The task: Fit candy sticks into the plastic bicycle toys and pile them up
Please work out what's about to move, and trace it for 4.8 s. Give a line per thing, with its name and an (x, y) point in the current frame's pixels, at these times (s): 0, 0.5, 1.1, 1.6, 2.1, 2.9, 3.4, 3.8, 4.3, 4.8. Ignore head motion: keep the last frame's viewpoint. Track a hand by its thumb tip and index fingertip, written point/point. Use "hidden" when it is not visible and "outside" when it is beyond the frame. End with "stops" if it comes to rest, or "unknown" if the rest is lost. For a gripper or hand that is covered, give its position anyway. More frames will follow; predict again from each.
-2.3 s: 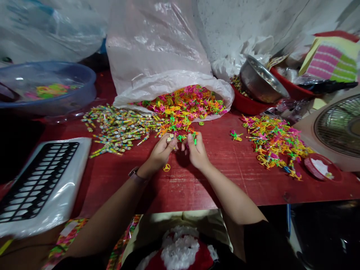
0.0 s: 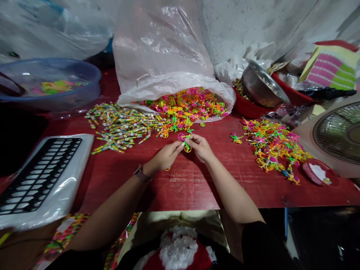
green toy bicycle with pink and yellow wheels: (185, 142) (184, 145) (200, 136) hidden hidden hidden hidden hidden hidden hidden
green toy bicycle with pink and orange wheels: hidden hidden hidden (190, 129) (188, 141) (185, 142) (186, 136) hidden hidden hidden
few wrapped candy sticks: (182, 145) (181, 146) (192, 137) hidden hidden hidden hidden hidden hidden hidden
wrapped candy stick: hidden hidden hidden (145, 135) (179, 141) (179, 146) (180, 141) hidden hidden hidden
handful of wrapped candy sticks: hidden hidden hidden hidden hidden hidden hidden hidden (121, 132) (151, 137)
left hand: (185, 146)/(187, 149) (184, 147)/(186, 150) (176, 142)/(173, 141) (150, 141)/(150, 137) (177, 143)/(178, 143) (175, 149)/(180, 152) (178, 145)/(183, 148) (120, 138)/(118, 131) (130, 140)/(129, 132) (155, 140)/(152, 142)
right hand: (186, 141)/(187, 142) (184, 143)/(186, 143) (203, 133)/(204, 135) (190, 131)/(190, 129) (185, 135)/(189, 137) (181, 141)/(187, 144) (181, 137)/(184, 136) (233, 124)/(239, 121) (168, 137)/(159, 130) (188, 142)/(186, 139)

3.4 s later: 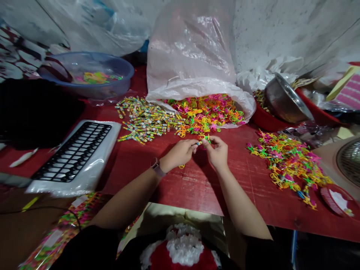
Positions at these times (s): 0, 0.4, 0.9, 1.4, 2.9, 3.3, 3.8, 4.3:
orange toy bicycle: hidden hidden hidden (204, 139) (203, 146) (252, 135) (257, 151) (257, 151)
green toy bicycle with yellow wheels: hidden hidden hidden hidden hidden (207, 141) (205, 144) (219, 147)
handful of wrapped candy sticks: hidden hidden (144, 126) (170, 135) (193, 151) (188, 142) (190, 145) (196, 149)
left hand: (196, 146)/(200, 150) (144, 131)/(143, 124) (150, 134)/(150, 127) (173, 138)/(170, 139) (196, 152)/(196, 152) (197, 143)/(192, 147) (199, 144)/(194, 152) (203, 151)/(201, 153)
right hand: (201, 140)/(203, 139) (252, 135)/(258, 133) (185, 137)/(178, 129) (203, 145)/(201, 142) (202, 143)/(204, 148) (246, 136)/(251, 135) (203, 146)/(205, 140) (217, 141)/(214, 143)

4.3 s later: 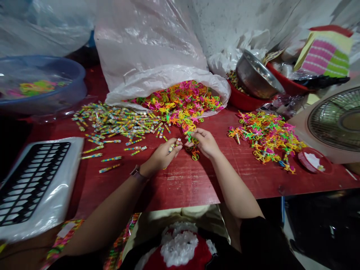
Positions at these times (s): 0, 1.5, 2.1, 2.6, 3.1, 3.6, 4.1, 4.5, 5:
green toy bicycle with yellow wheels: (192, 139) (180, 140) (181, 140) (220, 123) hidden hidden hidden hidden hidden
orange toy bicycle with yellow wheels: (195, 153) (195, 153) (195, 153) (195, 153) (195, 153) (195, 153) (195, 153) (195, 138) (185, 144)
right hand: (191, 132)/(191, 135) (181, 139)/(180, 142) (177, 140)/(182, 144) (224, 118)/(224, 121) (189, 131)/(191, 133) (188, 133)/(189, 134) (211, 134)/(217, 136) (188, 138)/(191, 139) (184, 143)/(184, 143)

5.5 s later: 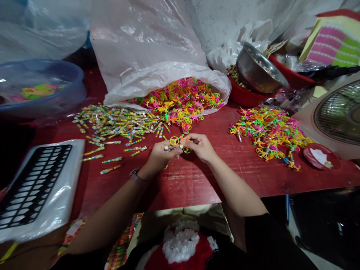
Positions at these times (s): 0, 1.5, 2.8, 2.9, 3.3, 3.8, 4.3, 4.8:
left hand: (185, 150)/(178, 152) (177, 145)/(173, 146) (171, 146)/(170, 147) (172, 144)/(171, 146) (179, 144)/(176, 145) (179, 148)/(181, 147) (176, 148)/(180, 149) (176, 147)/(178, 147)
right hand: (180, 142)/(182, 143) (183, 127)/(182, 123) (182, 136)/(184, 132) (182, 136)/(184, 133) (185, 135)/(186, 134) (185, 137)/(186, 137) (181, 139)/(187, 142) (183, 139)/(185, 143)

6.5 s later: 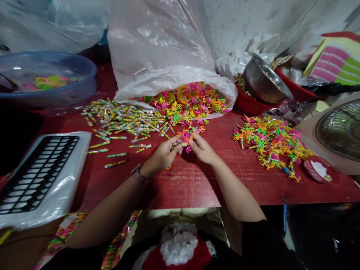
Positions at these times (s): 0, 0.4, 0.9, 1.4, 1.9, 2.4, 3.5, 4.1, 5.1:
orange toy bicycle with yellow and pink wheels: hidden hidden (182, 134) (183, 136) (180, 137) (187, 140) (187, 139) (187, 143) (187, 143)
wrapped candy stick: hidden hidden hidden (170, 133) (174, 142) (176, 143) (174, 144) (175, 145) (177, 145)
left hand: (184, 146)/(183, 150) (183, 146)/(182, 148) (166, 137)/(169, 134) (169, 137)/(171, 135) (182, 143)/(185, 140) (181, 142)/(184, 143) (180, 143)/(181, 141) (180, 145)/(182, 145) (182, 145)/(183, 146)
right hand: (189, 141)/(187, 143) (185, 141)/(187, 145) (249, 124)/(263, 120) (185, 138)/(182, 135) (185, 138)/(186, 137) (188, 139)/(188, 132) (186, 139)/(190, 135) (185, 143)/(189, 142) (185, 143)/(189, 142)

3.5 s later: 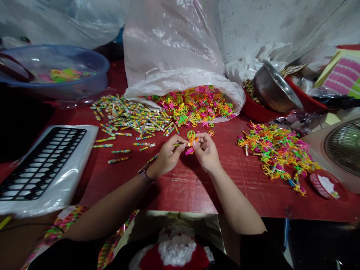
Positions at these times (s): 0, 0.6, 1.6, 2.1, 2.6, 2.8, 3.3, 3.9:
green toy bicycle with pink wheels: hidden hidden (209, 136) (209, 136) (209, 136) (205, 134) (203, 137) (198, 142)
few wrapped candy sticks: hidden hidden hidden (146, 146) (151, 148) (153, 148) (153, 143) (178, 140)
left hand: (184, 145)/(186, 143) (184, 147)/(185, 147) (185, 148)/(186, 148) (185, 147)/(187, 147) (161, 152)/(150, 155) (154, 149)/(150, 142) (155, 145)/(149, 137) (177, 145)/(178, 143)
right hand: (192, 141)/(195, 137) (189, 145)/(194, 144) (189, 145)/(193, 144) (188, 144)/(191, 144) (221, 138)/(222, 137) (193, 146)/(196, 142) (202, 140)/(204, 139) (192, 140)/(193, 139)

